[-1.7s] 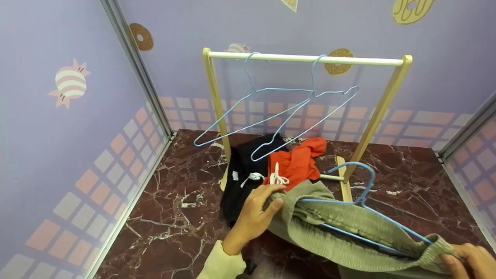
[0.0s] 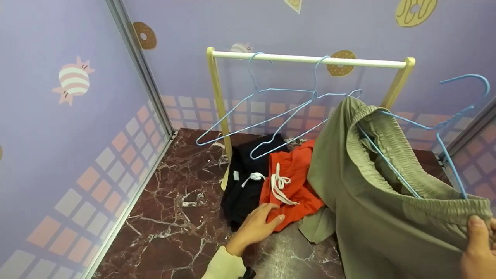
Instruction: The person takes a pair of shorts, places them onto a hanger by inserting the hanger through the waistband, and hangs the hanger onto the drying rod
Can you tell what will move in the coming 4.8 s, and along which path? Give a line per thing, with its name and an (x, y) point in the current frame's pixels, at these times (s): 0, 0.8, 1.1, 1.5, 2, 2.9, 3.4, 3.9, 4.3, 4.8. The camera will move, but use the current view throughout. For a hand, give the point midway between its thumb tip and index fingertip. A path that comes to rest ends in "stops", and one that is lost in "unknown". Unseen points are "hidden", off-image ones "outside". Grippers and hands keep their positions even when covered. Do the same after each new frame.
olive green shorts: (387, 209) (374, 196) (367, 191) (363, 187) stops
blue wire hanger: (430, 139) (396, 121) (387, 115) (378, 109) (370, 115) stops
left hand: (279, 208) (281, 213) (282, 215) (282, 215) (282, 214) (285, 209) (286, 203) (293, 203) (300, 209) (308, 218)
right hand: (472, 213) (431, 185) (419, 175) (409, 163) (400, 164) (419, 179) (341, 201) (302, 211) stops

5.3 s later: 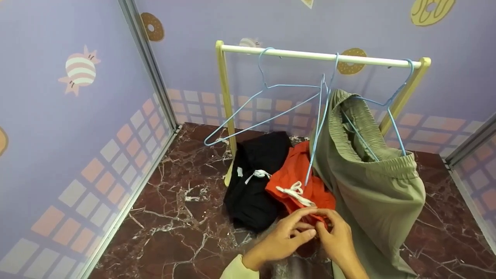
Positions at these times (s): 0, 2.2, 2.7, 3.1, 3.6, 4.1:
red shorts with white drawstring: (301, 191) (317, 220) (316, 221) (311, 220) (305, 227) (302, 230)
left hand: (313, 217) (280, 209) stops

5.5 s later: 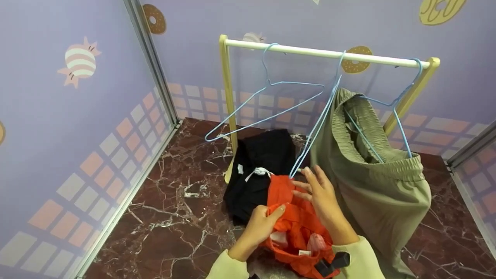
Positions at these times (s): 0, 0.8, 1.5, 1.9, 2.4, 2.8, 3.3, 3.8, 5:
blue wire hanger: (324, 118) (325, 118) (330, 114) (337, 112) (342, 111) (344, 116) (342, 133) (348, 147) (344, 171)
left hand: (276, 212) (275, 212) (274, 213) (274, 213) (275, 214) (277, 208) (279, 201) (278, 204) (272, 202)
right hand: (308, 163) (302, 153) (316, 155) (322, 156) (332, 158) (337, 163) (340, 177) (348, 193) (355, 222)

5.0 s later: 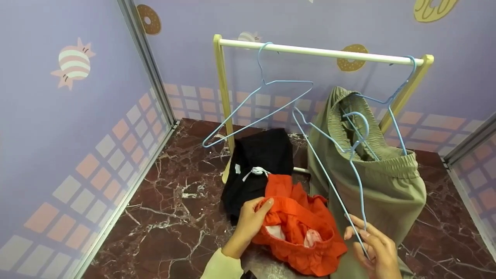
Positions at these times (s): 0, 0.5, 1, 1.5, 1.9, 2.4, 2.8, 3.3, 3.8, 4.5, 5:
blue wire hanger: (339, 169) (338, 180) (334, 191) (324, 203) (319, 219) (317, 230) (310, 234) (306, 235) (303, 231) (301, 230) (300, 227)
red shorts with white drawstring: (298, 228) (295, 225) (290, 223) (288, 221) (288, 221) (287, 221) (290, 222) (294, 224) stops
left hand: (269, 201) (260, 196) (251, 190) (250, 185) (248, 180) (247, 181) (254, 182) (265, 188) (272, 194) (282, 201) (286, 206)
right hand: (351, 220) (354, 231) (355, 240) (358, 253) (359, 265) (369, 272) (369, 273) (365, 273) (357, 269) (352, 266) (351, 263)

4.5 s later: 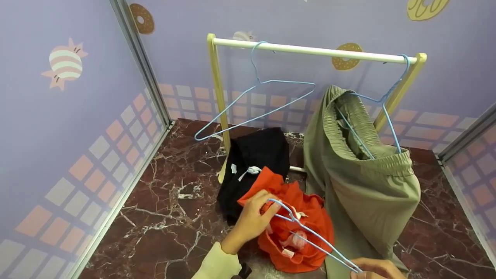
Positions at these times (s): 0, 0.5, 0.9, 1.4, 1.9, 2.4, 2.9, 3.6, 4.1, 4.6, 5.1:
blue wire hanger: (297, 229) (296, 226) (296, 228) (295, 230) (297, 231) (298, 227) (300, 227) (300, 226) (300, 227) (298, 223) (297, 218)
left hand: (278, 200) (282, 205) (287, 213) (288, 225) (283, 223) (278, 216) (275, 215) (274, 213) (273, 214) (267, 210) (266, 208)
right hand: (348, 265) (347, 262) (347, 261) (346, 262) (347, 254) (355, 250) unknown

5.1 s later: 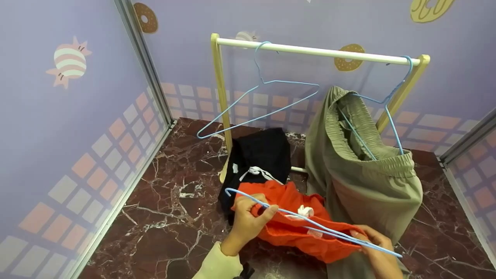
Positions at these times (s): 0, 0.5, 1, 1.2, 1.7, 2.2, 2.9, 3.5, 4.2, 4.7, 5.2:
red shorts with white drawstring: (298, 223) (302, 222) (304, 221) (305, 221) (303, 221) (300, 221) (297, 226) (292, 228) (287, 229) (290, 231) (292, 231)
left hand: (267, 208) (267, 207) (271, 207) (272, 206) (273, 205) (276, 206) (283, 208) (284, 213) (286, 209) (284, 207) (274, 204)
right hand: (346, 226) (359, 225) (372, 224) (373, 224) (375, 224) (369, 223) (355, 218) (341, 215) (334, 214) (323, 220) (346, 217)

